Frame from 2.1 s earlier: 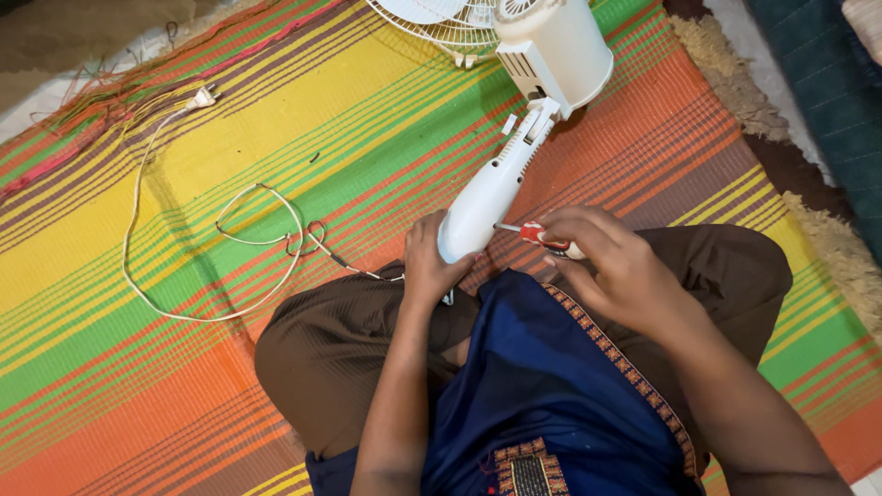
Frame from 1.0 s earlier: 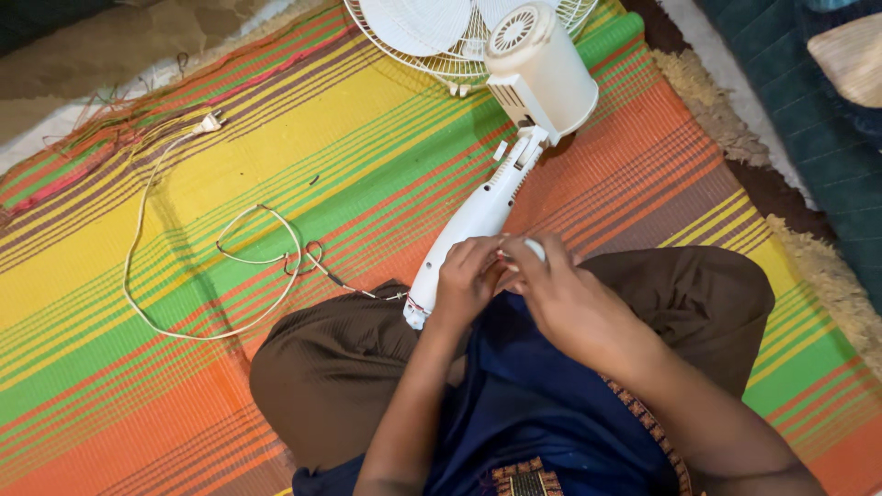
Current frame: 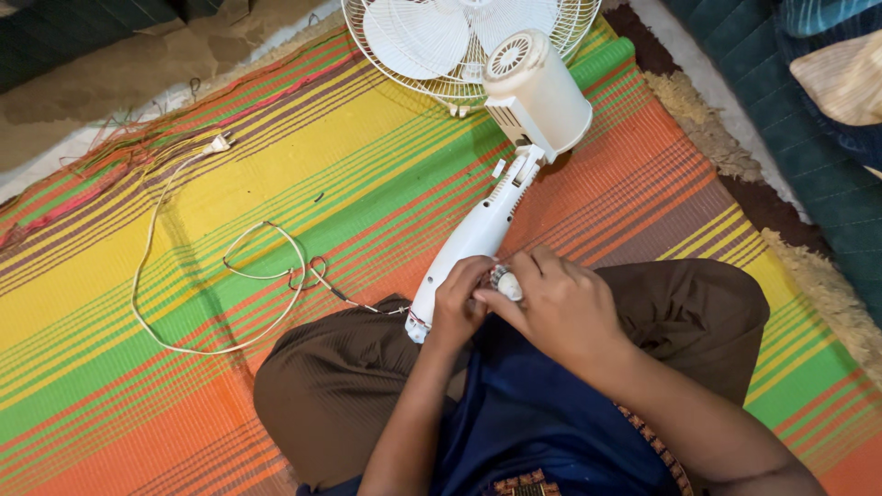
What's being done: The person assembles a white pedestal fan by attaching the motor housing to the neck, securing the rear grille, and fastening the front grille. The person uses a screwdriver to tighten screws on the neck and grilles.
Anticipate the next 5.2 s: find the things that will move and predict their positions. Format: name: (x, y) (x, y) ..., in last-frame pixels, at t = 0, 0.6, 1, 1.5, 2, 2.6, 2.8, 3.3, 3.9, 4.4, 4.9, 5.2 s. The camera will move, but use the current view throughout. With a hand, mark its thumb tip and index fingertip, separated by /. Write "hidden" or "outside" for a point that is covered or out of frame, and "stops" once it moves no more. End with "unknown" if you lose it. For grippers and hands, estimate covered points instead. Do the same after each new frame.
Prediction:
left hand: (494, 284)/(490, 261) (446, 262)/(436, 241) (444, 262)/(433, 243) (443, 258)/(434, 241) (499, 283)/(493, 260) (476, 283)/(445, 239) (470, 282)/(436, 240) (468, 280)/(436, 241) (467, 278)/(436, 241) (464, 275)/(436, 244) (464, 273)/(444, 247) (497, 291)/(488, 262)
right hand: (487, 297)/(512, 261) (487, 276)/(524, 260) (472, 292)/(503, 277) (510, 296)/(529, 265) (490, 300)/(512, 252) (499, 295)/(514, 266) (513, 315)/(509, 293) (507, 290)/(539, 269) (515, 308)/(529, 272) (510, 308)/(506, 278) (510, 304)/(521, 269) (499, 284)/(528, 271)

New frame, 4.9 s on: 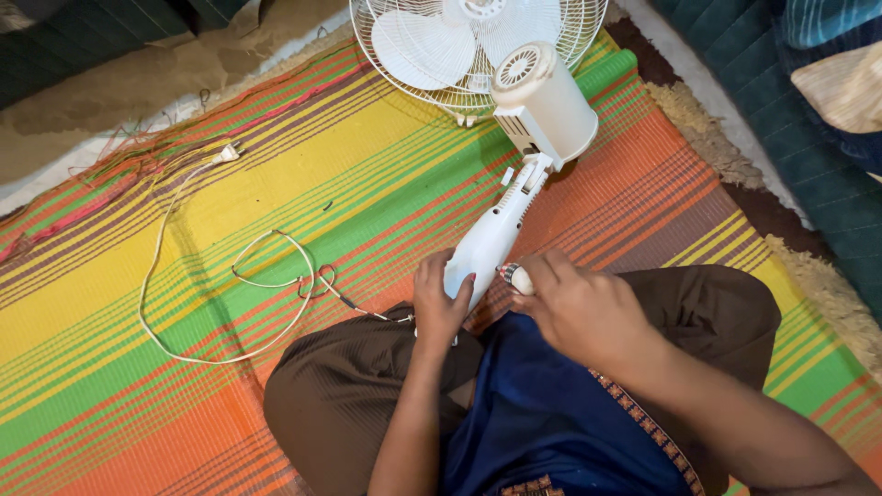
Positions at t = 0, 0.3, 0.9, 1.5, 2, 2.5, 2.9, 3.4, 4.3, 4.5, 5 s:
white fan neck with motor housing: (509, 215) (507, 215) (507, 215) (507, 215) (507, 215) (507, 215) (507, 215) (507, 215) (477, 205) (482, 208) (497, 221)
red and white screwdriver: (510, 274) (510, 271) (505, 279) (526, 293) (545, 307) (555, 307) (544, 301) (540, 304) (489, 273) stops
left hand: (471, 276)/(451, 251) (505, 293)/(495, 264) (523, 299)/(494, 265) (529, 302)/(510, 269) (530, 306)/(518, 276) (538, 304)/(520, 279) (543, 302)/(525, 279) (533, 309)/(517, 287) (453, 303)/(409, 254) (451, 308)/(423, 263) (467, 315)/(429, 267)
right hand: (519, 301)/(529, 266) (508, 281)/(537, 268) (513, 304)/(521, 273) (542, 312)/(531, 288) (560, 325)/(547, 297) (556, 327)/(559, 295) (541, 320)/(552, 285) (535, 321)/(551, 288) (504, 308)/(476, 283) (494, 287)/(494, 271) (501, 306)/(491, 283)

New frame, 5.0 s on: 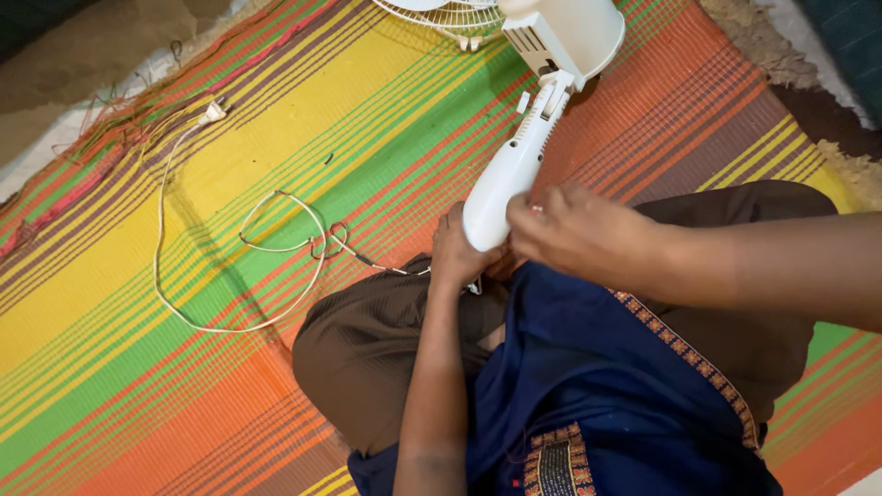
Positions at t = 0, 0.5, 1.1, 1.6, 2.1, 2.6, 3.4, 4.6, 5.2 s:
red and white screwdriver: (533, 209) (534, 211) (560, 210) (552, 209) (534, 206) (540, 209) (549, 216) (542, 213) (530, 218)
left hand: (506, 248)/(463, 204) (502, 249)/(461, 204) (499, 255)/(460, 206) (496, 258)/(463, 206) (493, 258)/(463, 206) (492, 258)/(463, 208) (497, 265)/(462, 213) (499, 268)/(461, 213) (512, 238)/(472, 198)
right hand: (552, 241)/(541, 219) (549, 231)/(561, 212) (584, 240)/(603, 214) (599, 228)/(594, 207) (549, 233)/(555, 217) (546, 233)/(549, 220) (607, 258)/(585, 234) (577, 245)/(562, 212) (519, 240)/(566, 242)

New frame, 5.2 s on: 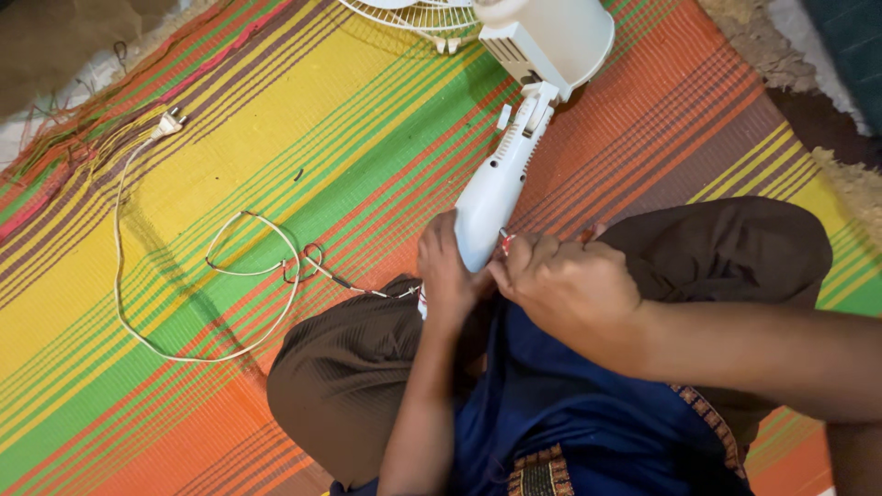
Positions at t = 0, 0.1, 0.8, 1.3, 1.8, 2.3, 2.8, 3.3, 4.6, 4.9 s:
red and white screwdriver: (509, 242) (508, 242) (539, 256) (546, 294) (534, 278) (529, 279) (519, 303) (516, 286) (522, 278) (544, 275)
left hand: (494, 251)/(452, 211) (499, 252)/(480, 219) (522, 266)/(516, 232) (545, 259)/(532, 247) (542, 257)/(526, 235) (535, 260)/(518, 231) (497, 247)/(504, 233) (490, 240)/(450, 206) (489, 244)/(443, 207) (489, 246)/(443, 209)
right hand: (497, 266)/(545, 268) (498, 265)/(543, 268) (529, 291)/(536, 252) (540, 322)/(537, 271) (521, 281)/(564, 276) (538, 290)/(558, 264) (548, 322)/(531, 277) (504, 275)/(544, 265) (521, 291)/(527, 257) (530, 287)/(566, 251)

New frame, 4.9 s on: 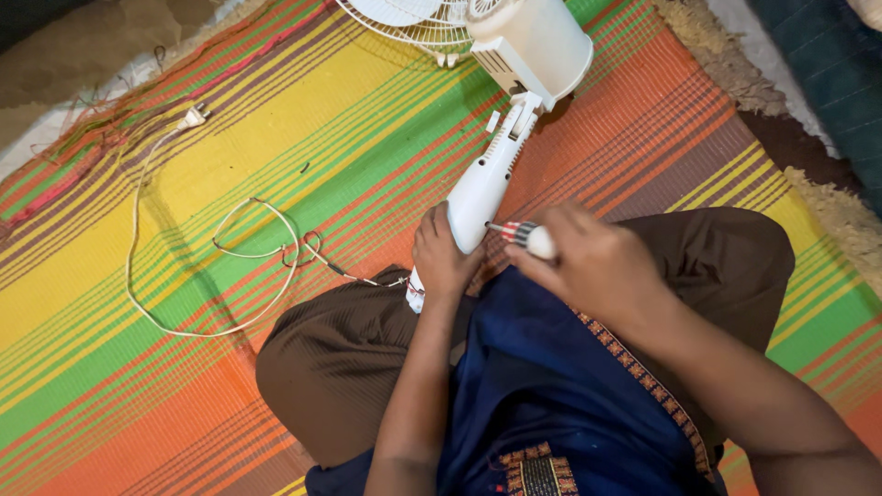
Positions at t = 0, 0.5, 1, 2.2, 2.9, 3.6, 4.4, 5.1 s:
white fan neck with motor housing: (496, 165) (500, 162) (505, 158) (512, 158) (533, 167) (515, 183) (506, 173) (466, 160)
red and white screwdriver: (520, 233) (620, 177) (602, 183) stops
left hand: (482, 240)/(440, 201) (480, 248)/(440, 203) (482, 248)/(444, 202) (488, 238)/(453, 203) (467, 272)/(462, 203) (458, 283)/(463, 224) (482, 286)/(456, 219) (410, 250)/(403, 186)
right hand: (511, 258)/(545, 225) (604, 189)/(625, 165) (559, 209)/(549, 196) (523, 126)/(529, 95) (557, 144)/(544, 130) (538, 158)/(543, 141) (510, 161)/(526, 142) (583, 141)/(627, 86)

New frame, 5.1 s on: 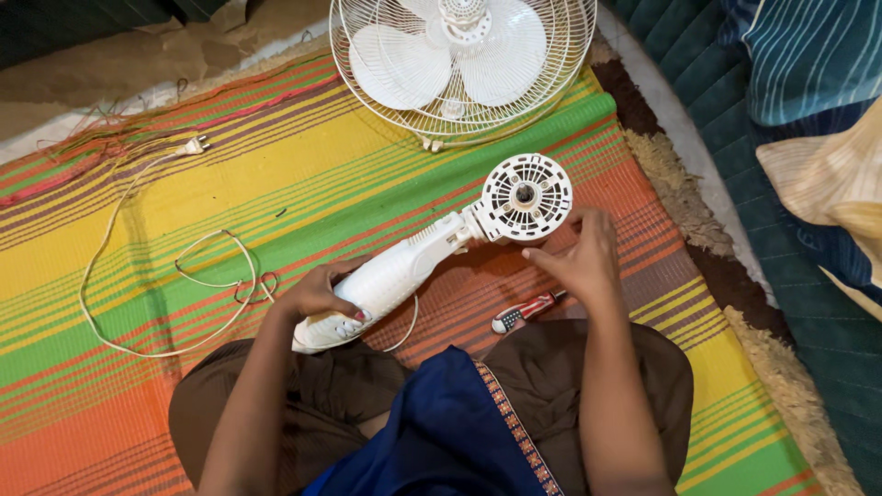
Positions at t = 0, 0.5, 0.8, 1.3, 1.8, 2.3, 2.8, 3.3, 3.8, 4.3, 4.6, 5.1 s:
white fan neck with motor housing: (425, 248) (436, 252) (407, 258) (365, 263) (361, 259) (371, 262) (385, 262) (380, 269) stops
white wire rear grille: (466, 28) (466, 28) (466, 28) (466, 28) (456, 16) (477, 39) (522, 109) (488, 211) (490, 225) (488, 221) (482, 220) (494, 234)
round white plastic lock nut: (464, 7) (464, 7) (464, 7) (464, 7) (464, 7) (481, 30) (504, 70) (447, 182) (434, 219) (419, 235) (412, 236) (419, 244)
left hand: (358, 319)/(370, 259) (397, 306)/(383, 247) (354, 315)/(347, 251) (405, 290)/(391, 233) (411, 280)/(393, 240) (407, 275)/(400, 238) (416, 263)/(407, 229) (426, 254)/(418, 219) (424, 253)/(413, 211) (326, 286)/(307, 249) (407, 285)/(375, 232) (439, 277)/(396, 207)
right hand: (529, 253)/(570, 216) (510, 237)/(564, 176) (479, 251)/(534, 194) (464, 260)/(499, 208) (514, 117)/(508, 130) (518, 125)/(511, 127) (653, 228)/(625, 204) (661, 304)/(624, 284) (651, 263)/(636, 265) (660, 223)/(639, 236) (656, 225)/(641, 226) (658, 242)/(659, 211)

